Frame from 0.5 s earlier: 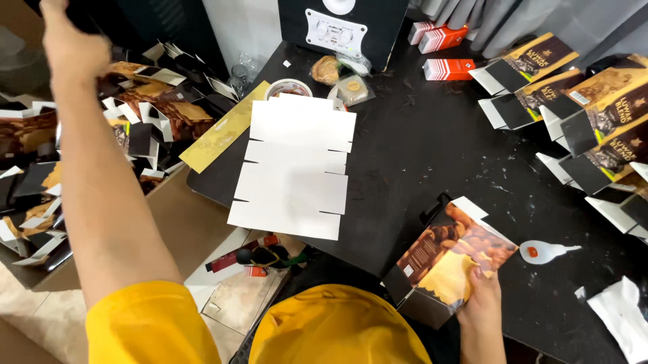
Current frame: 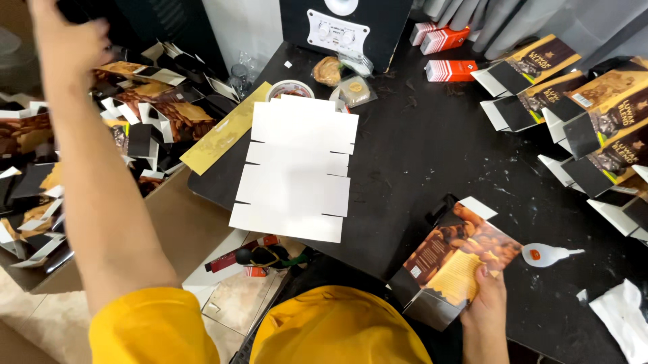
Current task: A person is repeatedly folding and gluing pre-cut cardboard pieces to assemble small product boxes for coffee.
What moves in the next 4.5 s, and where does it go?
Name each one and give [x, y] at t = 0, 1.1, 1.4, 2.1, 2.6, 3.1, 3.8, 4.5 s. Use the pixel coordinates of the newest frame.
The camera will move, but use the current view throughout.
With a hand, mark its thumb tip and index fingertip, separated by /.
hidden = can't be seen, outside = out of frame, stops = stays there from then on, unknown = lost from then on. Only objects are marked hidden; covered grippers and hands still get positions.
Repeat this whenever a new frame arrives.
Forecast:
brown and gold printed coffee box: [455, 263] [495, 269] [493, 270] [483, 316] [404, 321] [435, 283] [431, 270] [433, 231]
left hand: [99, 35]/outside [471, 316]/[495, 245] [469, 304]/[491, 253] [449, 348]/[476, 337] [444, 300]/[471, 280] [437, 282]/[427, 256] [420, 312]/[425, 219] [436, 246]/[426, 206]
right hand: [476, 269]/[479, 243] [488, 299]/[548, 270] [466, 295]/[522, 263] [518, 347]/[487, 262] [517, 360]/[502, 342] [537, 288]/[529, 244] [476, 258]/[458, 228] [502, 265]/[510, 244]

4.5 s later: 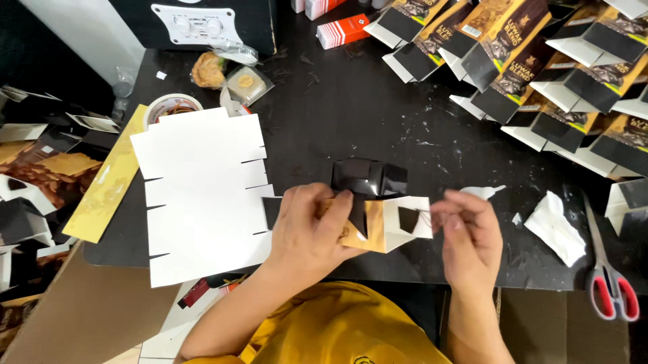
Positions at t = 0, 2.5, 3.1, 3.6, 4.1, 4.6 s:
brown and gold printed coffee box: [367, 217] [326, 221] [308, 197] [287, 183] [306, 196] [283, 184]
scissors with grey and red handles: [603, 265] hidden hidden [404, 257] [400, 242] [432, 231]
left hand: [375, 229]/[351, 196] [347, 263]/[294, 197] [330, 223]/[278, 175] [284, 184]/[267, 166] [273, 195]/[288, 179] [299, 199]/[256, 169]

